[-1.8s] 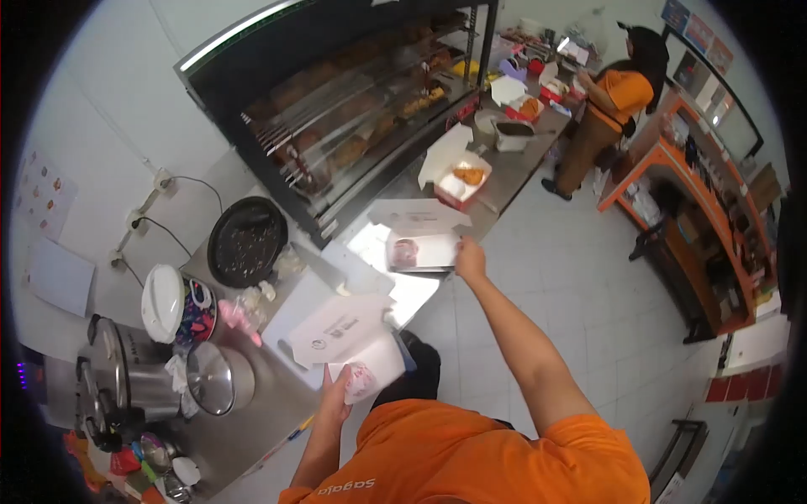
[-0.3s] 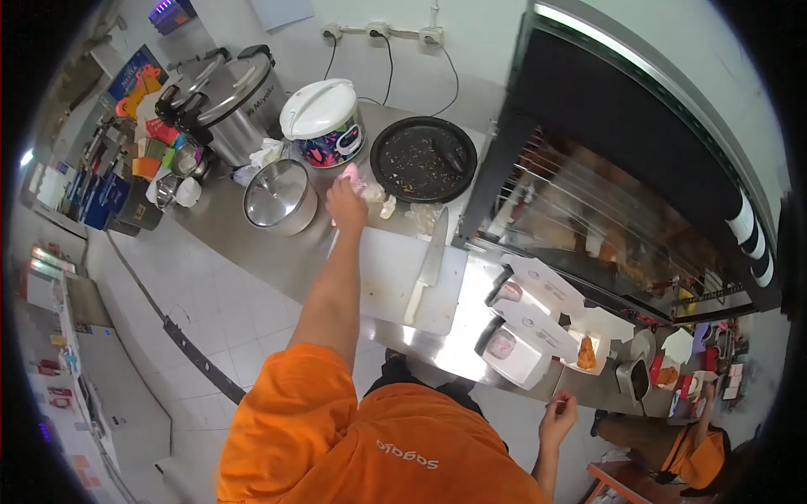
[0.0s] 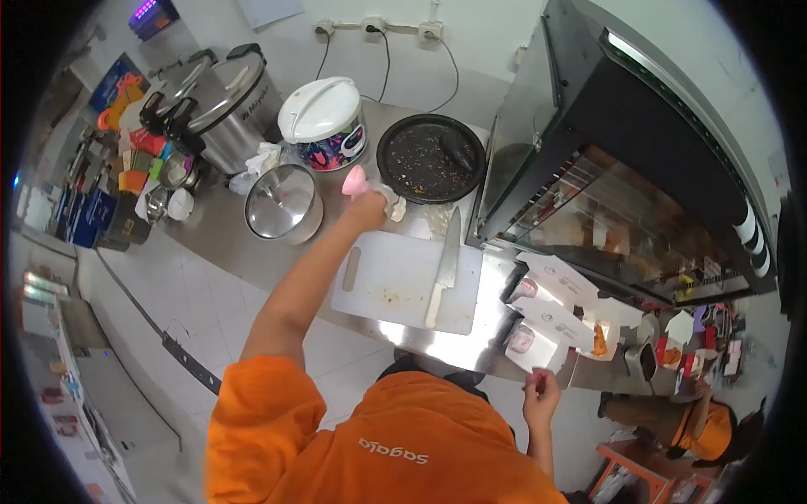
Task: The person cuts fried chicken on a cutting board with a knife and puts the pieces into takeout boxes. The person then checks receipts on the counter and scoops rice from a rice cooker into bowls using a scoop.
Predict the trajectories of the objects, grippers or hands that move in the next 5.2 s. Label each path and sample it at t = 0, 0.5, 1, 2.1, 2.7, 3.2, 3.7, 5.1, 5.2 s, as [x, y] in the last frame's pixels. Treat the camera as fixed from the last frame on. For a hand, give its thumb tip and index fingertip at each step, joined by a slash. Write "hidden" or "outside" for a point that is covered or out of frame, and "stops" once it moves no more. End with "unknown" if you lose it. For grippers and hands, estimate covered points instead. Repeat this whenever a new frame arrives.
kitchen knife with white handle: [445, 267] [445, 267] [445, 267] [445, 267] [445, 267] [445, 267] [445, 267] [401, 302] [424, 304]
sliding glass warmer door: [593, 220] [593, 220] [593, 220] [607, 215] [669, 272] [674, 260] [674, 260] hidden hidden
left hand: [377, 210]/[377, 210] [454, 295]/[468, 288] [476, 283]/[489, 270] [576, 230]/[558, 208] [640, 222]/[641, 195] [626, 181]/[621, 169] [625, 178]/[629, 169] [329, 278]/[325, 277] [345, 278]/[339, 281]
right hand: [531, 378]/[533, 373] [465, 311]/[475, 304] [476, 353]/[477, 349] [566, 394]/[567, 386] [578, 400]/[578, 392] [572, 398]/[571, 394] [557, 388]/[555, 382] [408, 334]/[414, 334] [427, 339]/[435, 339]

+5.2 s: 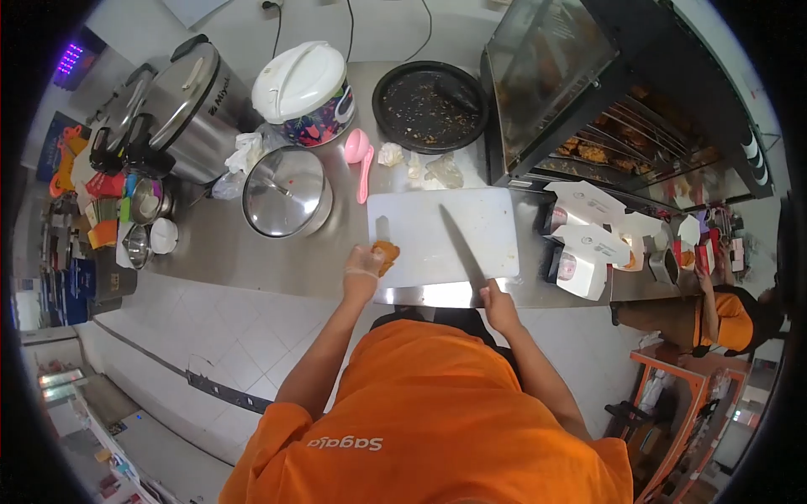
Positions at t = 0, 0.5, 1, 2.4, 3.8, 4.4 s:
kitchen knife with white handle: [467, 256] [451, 235] [448, 232] [436, 247] [504, 235] [504, 235]
fried chicken fillet: [385, 256] [448, 254] [446, 248] [453, 246] [425, 237] [582, 275]
left hand: [387, 253]/[378, 257] [416, 260]/[423, 253] [422, 268]/[434, 258] [398, 238]/[397, 227] [442, 249]/[444, 239] [620, 266]/[620, 252]
right hand: [483, 290]/[489, 288] [471, 269]/[479, 267] [475, 264]/[480, 262] [459, 282]/[468, 278] [565, 364]/[573, 359] [608, 351]/[611, 346]

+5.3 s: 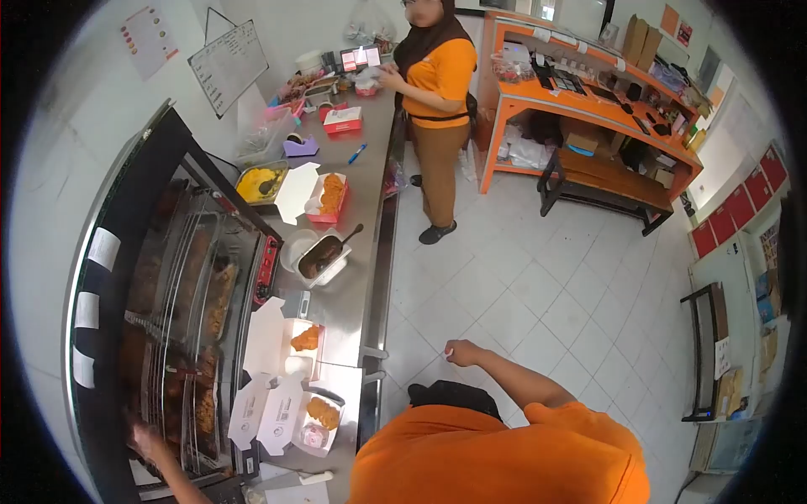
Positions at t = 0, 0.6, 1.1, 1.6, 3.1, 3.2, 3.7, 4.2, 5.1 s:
kitchen knife with white handle: [293, 479] [293, 479] [297, 477] [301, 477] outside outside outside [290, 493] [296, 483]
fried chicken fillet: hidden [236, 480] outside outside outside outside outside outside [262, 466]
left hand: [140, 423]/[133, 419] [245, 479]/[231, 472] outside outside outside outside outside outside [275, 466]/[255, 457]
right hand: [447, 361]/[447, 352] [360, 434]/[352, 430] [323, 495]/[316, 489] [325, 497]/[313, 489] outside outside outside outside/[310, 499] [304, 459]/[292, 453]

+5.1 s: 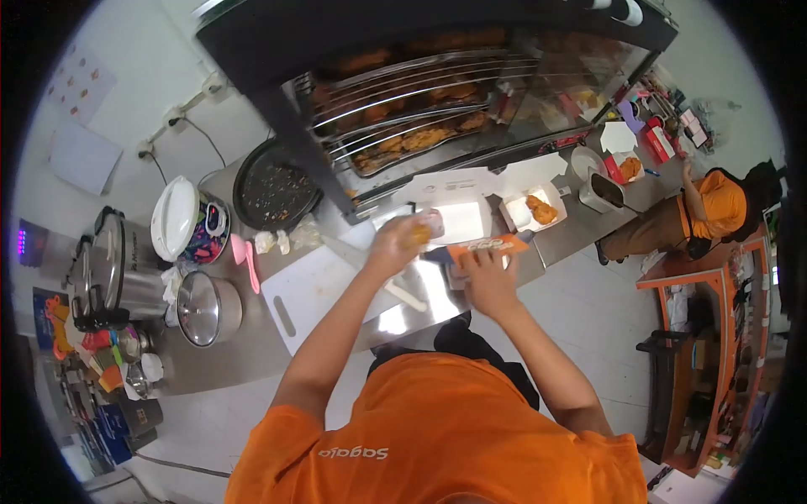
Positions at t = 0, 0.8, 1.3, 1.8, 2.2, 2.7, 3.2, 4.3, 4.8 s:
kitchen knife with white handle: [372, 270] [372, 270] [376, 271] [354, 290] stops
fried chicken fillet: [420, 233] [466, 209] stops
white order slip: outside outside outside outside outside [529, 161] [460, 263] hidden hidden
left hand: [419, 245]/[419, 219] [375, 320]/[393, 296] [301, 313]/[308, 299] [318, 301]/[318, 296] [376, 289]/[354, 273] [412, 305]/[386, 293] [424, 315]/[418, 305] [632, 31]/outside [616, 0]/outside
right hand: [468, 275]/[469, 260] [447, 273]/[446, 269] [404, 312]/[403, 290] [397, 289]/[406, 285] outside [540, 174]/[551, 158] [469, 272]/[472, 270] [572, 321]/[558, 332] [586, 265]/[573, 260]

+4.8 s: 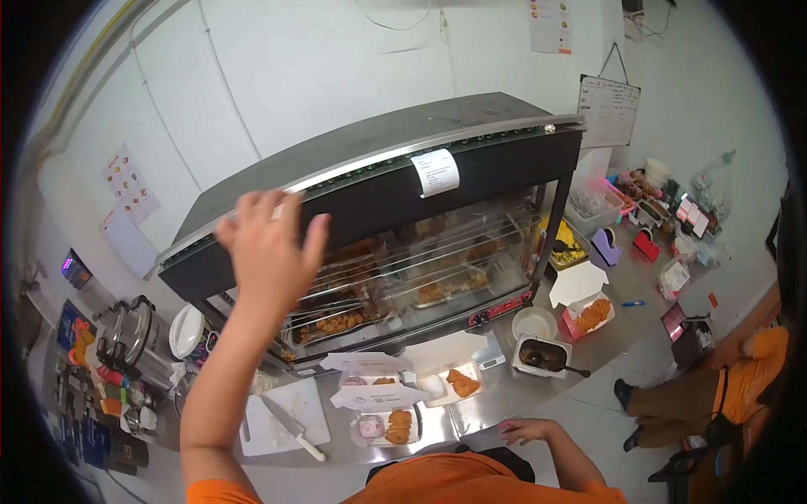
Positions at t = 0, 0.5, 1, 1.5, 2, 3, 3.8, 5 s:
white order slip: [282, 208] [270, 227] [270, 227] [270, 227] [270, 227] [270, 227] hidden hidden
white order slip: [436, 173] [367, 191] [319, 213] [391, 325] [427, 376] hidden hidden hidden
left hand: [320, 222]/[302, 200] [372, 216]/[370, 173] [490, 434]/[506, 424] [367, 458]/[382, 440] [347, 444]/[343, 438] [370, 436]/[352, 433] outside unknown
right hand: [502, 436]/[500, 428] [508, 454]/[510, 452] [479, 438]/[475, 430] [326, 226]/[321, 209] [433, 388]/[432, 382] [515, 502]/[511, 502] outside unknown

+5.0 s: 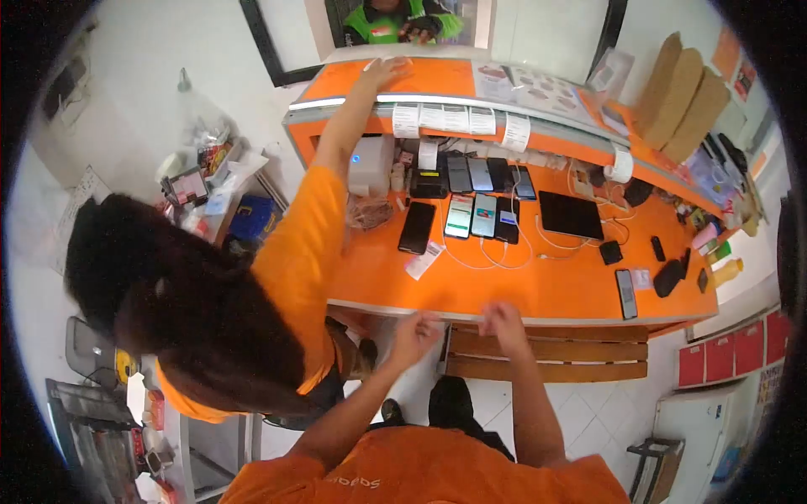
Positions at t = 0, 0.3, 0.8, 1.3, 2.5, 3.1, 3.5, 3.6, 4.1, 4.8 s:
long printed receipt: [427, 155] [427, 155] [447, 179] [474, 255] [543, 146] hidden hidden hidden hidden hidden
short printed receipt: hidden hidden hidden [459, 236] [426, 322] [386, 375] [300, 431] [277, 462] outside outside
left hand: [438, 334]/[433, 322] [443, 209]/[433, 185] [449, 204]/[440, 185] [460, 243]/[474, 251] [425, 320]/[407, 291] [374, 365]/[344, 365] [287, 426]/[265, 424] [272, 468]/[246, 459] outside unknown
right hand: [485, 308]/[482, 314] [437, 180]/[445, 169] [442, 188]/[445, 185] [487, 261]/[486, 270] [549, 129]/[553, 118] [537, 136]/[549, 124] [323, 435]/[298, 418] [292, 466]/[265, 451] outside outside

